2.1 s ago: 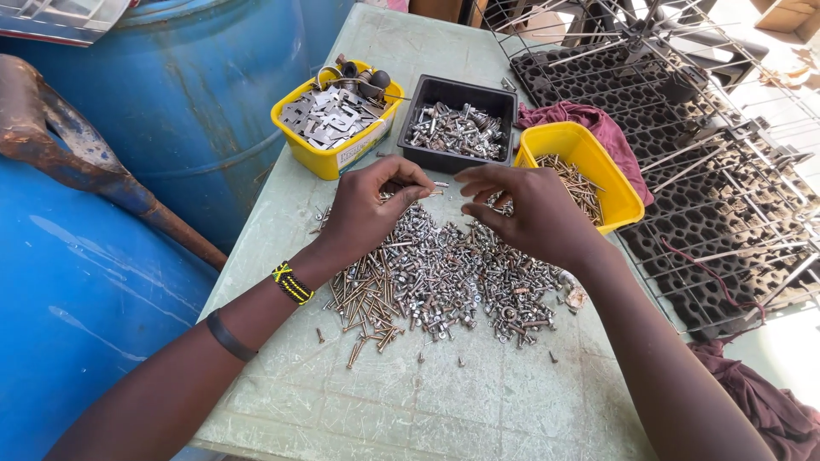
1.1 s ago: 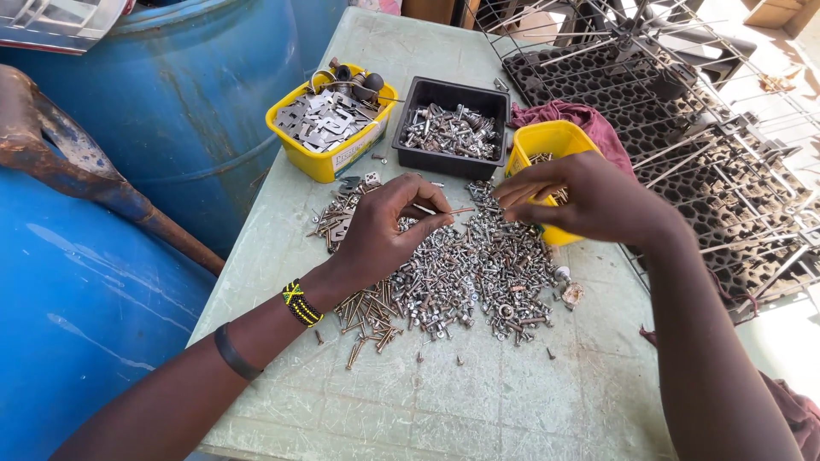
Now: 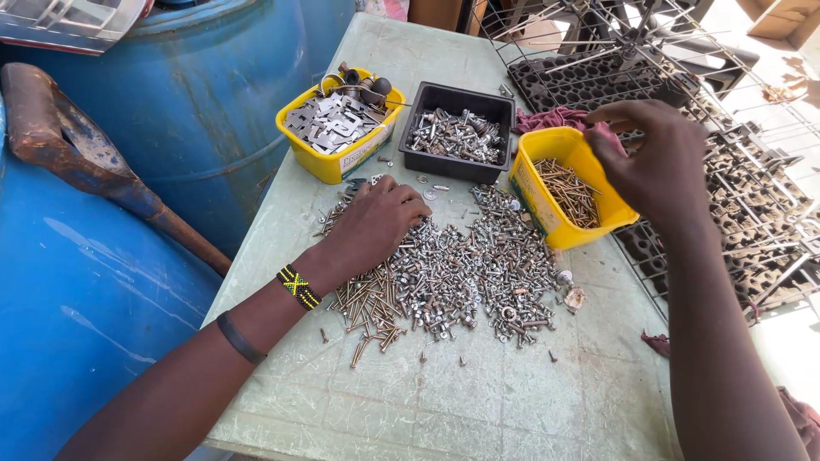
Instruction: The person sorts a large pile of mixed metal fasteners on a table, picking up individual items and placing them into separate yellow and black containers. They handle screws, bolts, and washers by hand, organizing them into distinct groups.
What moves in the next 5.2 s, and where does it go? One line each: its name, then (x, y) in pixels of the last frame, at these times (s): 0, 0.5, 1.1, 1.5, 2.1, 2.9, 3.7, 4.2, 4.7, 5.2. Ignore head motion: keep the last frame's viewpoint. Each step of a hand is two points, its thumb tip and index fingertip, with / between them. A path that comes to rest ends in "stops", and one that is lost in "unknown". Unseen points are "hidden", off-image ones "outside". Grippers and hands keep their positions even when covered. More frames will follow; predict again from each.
handful of small metal fasteners: hidden hidden (420, 202) (430, 202) (439, 209) (424, 221) (430, 195) (437, 202) (443, 209) (442, 207)
left hand: (416, 220)/(427, 213) (425, 227)/(432, 220) (432, 208)/(434, 199) (426, 190)/(437, 184) (440, 212)/(448, 198) (441, 230)/(453, 218) (433, 196)/(431, 178) (433, 197)/(435, 175) (440, 205)/(445, 180) (438, 202)/(440, 169)
right hand: (589, 136)/(590, 121) (453, 236)/(447, 214) (435, 257)/(432, 243) (454, 214)/(446, 205) (459, 202)/(440, 187) (514, 103)/(519, 110) (438, 208)/(433, 188) (443, 198)/(434, 188) (482, 151)/(477, 139) (462, 202)/(449, 184)

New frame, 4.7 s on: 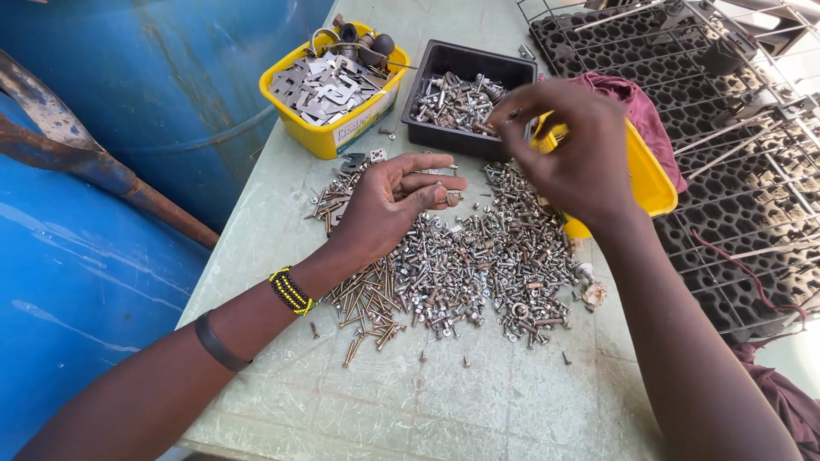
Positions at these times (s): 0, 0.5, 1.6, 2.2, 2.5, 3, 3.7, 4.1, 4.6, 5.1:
handful of small metal fasteners: (450, 193) (449, 191) (453, 196) (443, 180) (421, 177) (420, 177) hidden hidden hidden hidden
long thin metal nail: hidden hidden hidden hidden hidden hidden (409, 155) (405, 151) (424, 168) hidden
left hand: (446, 189)/(453, 159) (444, 186)/(447, 146) (453, 199)/(447, 173) (439, 180)/(433, 154) (431, 167)/(434, 148) (425, 172)/(430, 154) (414, 165)/(422, 143) (420, 161)/(420, 143) (436, 181)/(425, 148) (438, 172)/(436, 141)
right hand: (498, 127)/(492, 112) (472, 186)/(458, 165) (567, 60)/(577, 53) (453, 199)/(447, 181) (496, 136)/(485, 110) (549, 97)/(537, 73) (429, 190)/(429, 185) (470, 136)/(468, 129) (486, 165)/(474, 149) (499, 124)/(496, 106)

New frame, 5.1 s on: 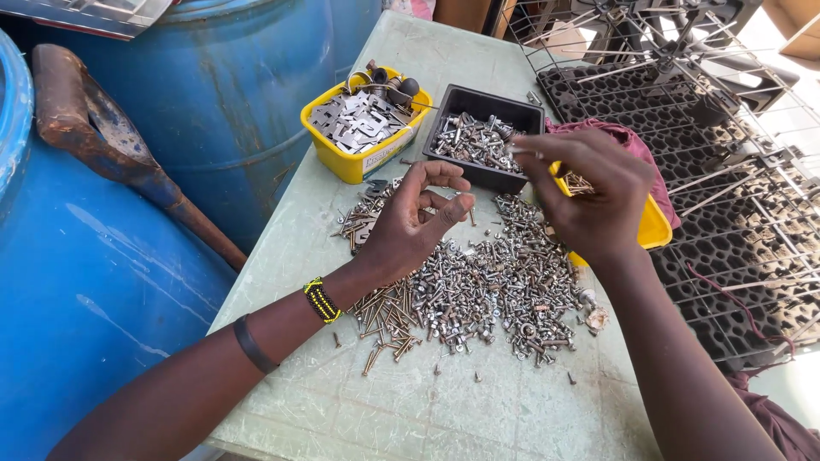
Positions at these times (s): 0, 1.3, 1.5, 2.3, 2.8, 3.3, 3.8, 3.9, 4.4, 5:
left hand: (464, 200)/(461, 173) (480, 285)/(478, 273) (480, 284)/(480, 270) (484, 279)/(485, 267) (476, 250)/(480, 244) (491, 269)/(493, 264) (494, 241)/(499, 230) (485, 228)/(488, 217) (469, 228)/(473, 218) (464, 214)/(463, 204)
right hand: (518, 161)/(517, 146) (488, 293)/(480, 247) (491, 290)/(477, 249) (494, 281)/(484, 265) (511, 253)/(501, 245) (513, 257)/(507, 240) (525, 251)/(519, 246) (516, 254)/(511, 251) (519, 104)/(504, 94) (491, 133)/(491, 116)

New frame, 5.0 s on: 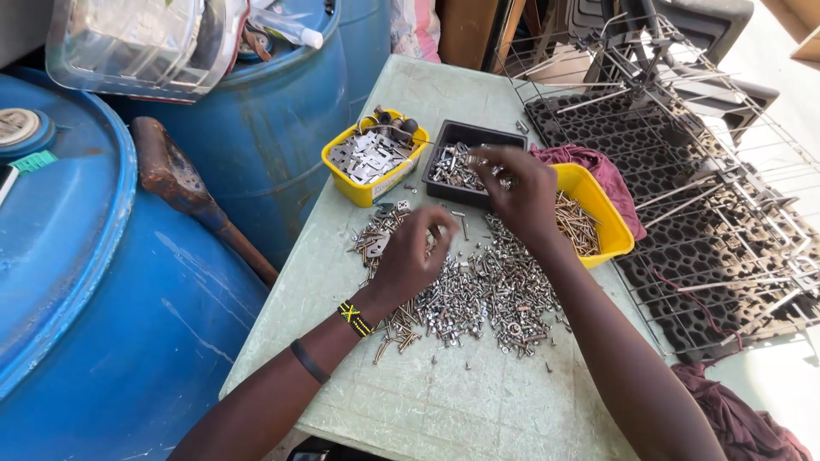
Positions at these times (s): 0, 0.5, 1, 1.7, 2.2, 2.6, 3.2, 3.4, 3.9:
left hand: (453, 230)/(452, 222) (486, 292)/(479, 282) (476, 270)/(482, 261) (479, 271)/(482, 265) (479, 269)/(478, 265) (468, 255)/(469, 247) (466, 264)/(471, 252) (485, 305)/(490, 281) (478, 280)/(480, 273)
right hand: (472, 166)/(470, 153) (492, 251)/(478, 246) (490, 288)/(482, 271) (502, 273)/(498, 268) (501, 211)/(491, 202) (478, 262)/(468, 247) (485, 168)/(484, 150) (499, 189)/(489, 178) (490, 294)/(486, 280)

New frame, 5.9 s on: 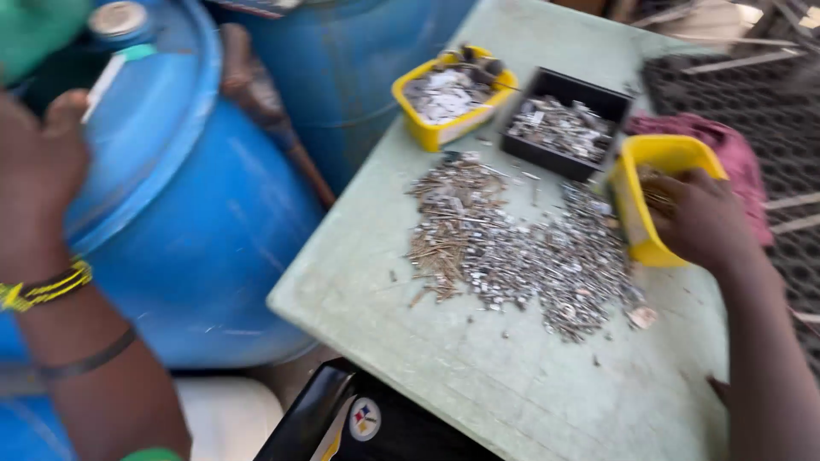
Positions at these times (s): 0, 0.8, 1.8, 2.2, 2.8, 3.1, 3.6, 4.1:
long metal screw: hidden hidden hidden hidden (541, 214) (544, 196) (541, 197) (550, 187)
left hand: (57, 81)/outside (107, 113)/(15, 77) (567, 289)/(580, 266) (566, 268)/(567, 261) (546, 216)/(563, 203) (553, 202)/(554, 173) stops
right hand: (639, 207)/(636, 180) (628, 216)/(627, 185) (656, 210)/(655, 191) (656, 195)/(664, 183) (662, 180)/(671, 169) (691, 186)/(696, 159) (691, 185)/(702, 160) (599, 209)/(591, 184)

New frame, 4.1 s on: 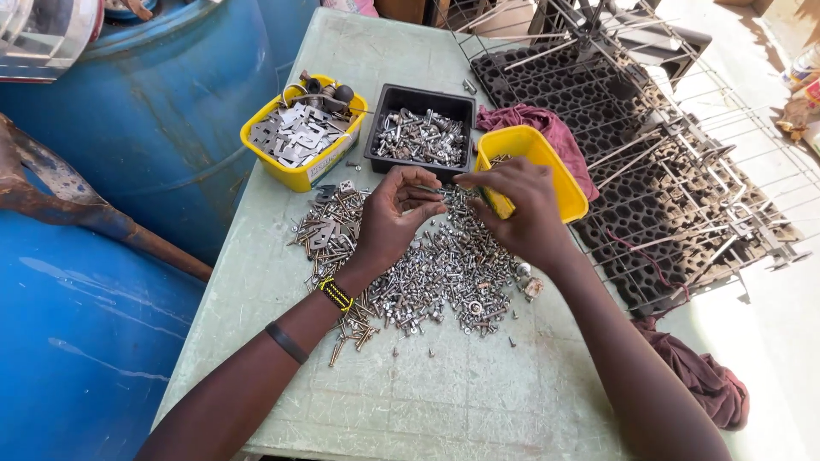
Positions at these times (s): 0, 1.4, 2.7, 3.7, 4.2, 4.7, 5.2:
small silver screw: hidden hidden hidden hidden (411, 217) (407, 217) (425, 170)
left hand: (440, 202)/(432, 179) (417, 271)/(413, 260) (405, 232)/(417, 222) (390, 216)/(407, 205) (402, 226)/(406, 210) (399, 216)/(403, 213) (389, 216)/(404, 204)
right hand: (477, 199)/(464, 180) (455, 266)/(442, 232) (437, 160)/(439, 152) (422, 240)/(413, 236) (415, 220)/(418, 213) (412, 220)/(411, 210) (431, 177)/(428, 163)

